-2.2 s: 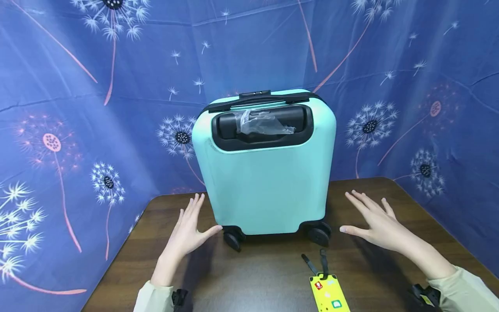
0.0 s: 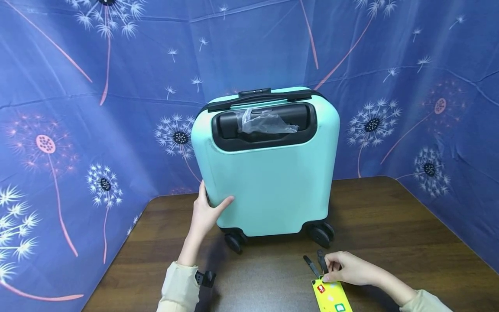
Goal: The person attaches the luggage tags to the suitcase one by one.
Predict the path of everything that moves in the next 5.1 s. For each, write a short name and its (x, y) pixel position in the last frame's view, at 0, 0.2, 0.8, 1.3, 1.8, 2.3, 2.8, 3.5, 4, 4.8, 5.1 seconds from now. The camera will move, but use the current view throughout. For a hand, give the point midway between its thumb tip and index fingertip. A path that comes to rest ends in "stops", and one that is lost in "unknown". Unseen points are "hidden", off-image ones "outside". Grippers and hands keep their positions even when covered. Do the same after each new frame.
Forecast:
yellow luggage tag with black strap: (333, 300) (333, 299) (333, 298) (339, 290) (339, 288) (341, 278) (342, 257) (345, 238) (345, 221) (337, 183) (333, 168)
right hand: (333, 280) (331, 279) (331, 279) (333, 268) (334, 266) (337, 256) (348, 238) (354, 216) (359, 196) (356, 160) (349, 141)

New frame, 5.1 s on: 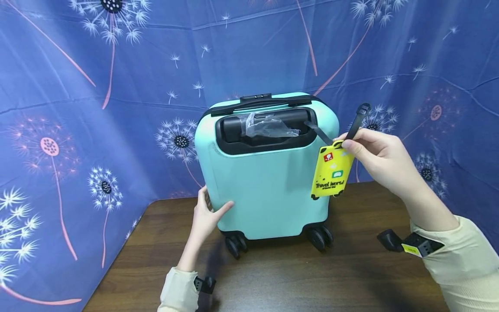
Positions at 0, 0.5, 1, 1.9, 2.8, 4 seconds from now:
yellow luggage tag with black strap: (332, 171) (326, 155) (310, 141) (291, 135) (290, 133) (290, 122)
right hand: (347, 144) (337, 125) (318, 109) (296, 103) (290, 103) (280, 97)

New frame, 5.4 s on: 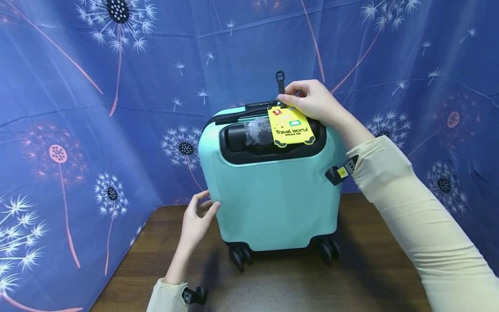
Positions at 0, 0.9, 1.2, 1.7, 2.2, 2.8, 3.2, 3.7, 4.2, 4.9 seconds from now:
left hand: (218, 197) (201, 170) (197, 157) (197, 136) (207, 116) (226, 95) (246, 88) (262, 89) (272, 98) (274, 100)

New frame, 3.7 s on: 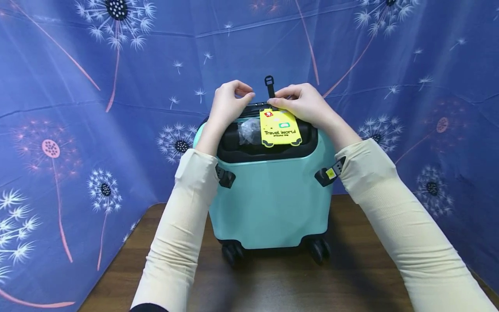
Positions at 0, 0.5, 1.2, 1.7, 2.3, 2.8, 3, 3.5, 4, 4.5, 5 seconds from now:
left hand: (258, 90) (267, 99) (269, 101) (271, 101) (263, 93) (259, 85) (264, 86) (268, 94) (267, 94) (269, 95) (270, 101)
right hand: (275, 98) (276, 99) (277, 99) (277, 99) (276, 100) (277, 103) (277, 102) (278, 99) (279, 95) stops

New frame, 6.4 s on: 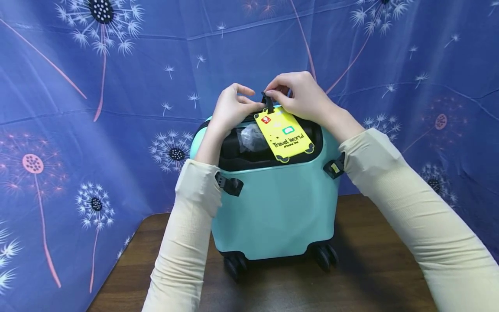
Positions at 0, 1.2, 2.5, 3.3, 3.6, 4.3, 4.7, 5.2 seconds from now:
left hand: (264, 98) (273, 101) (272, 102) (273, 104) stops

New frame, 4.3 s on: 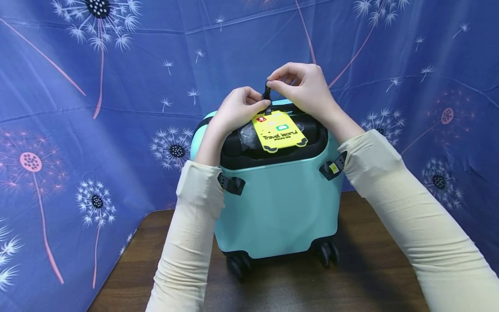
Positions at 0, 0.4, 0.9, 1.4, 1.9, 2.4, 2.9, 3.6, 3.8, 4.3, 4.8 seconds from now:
right hand: (274, 80) (272, 85) (273, 88) stops

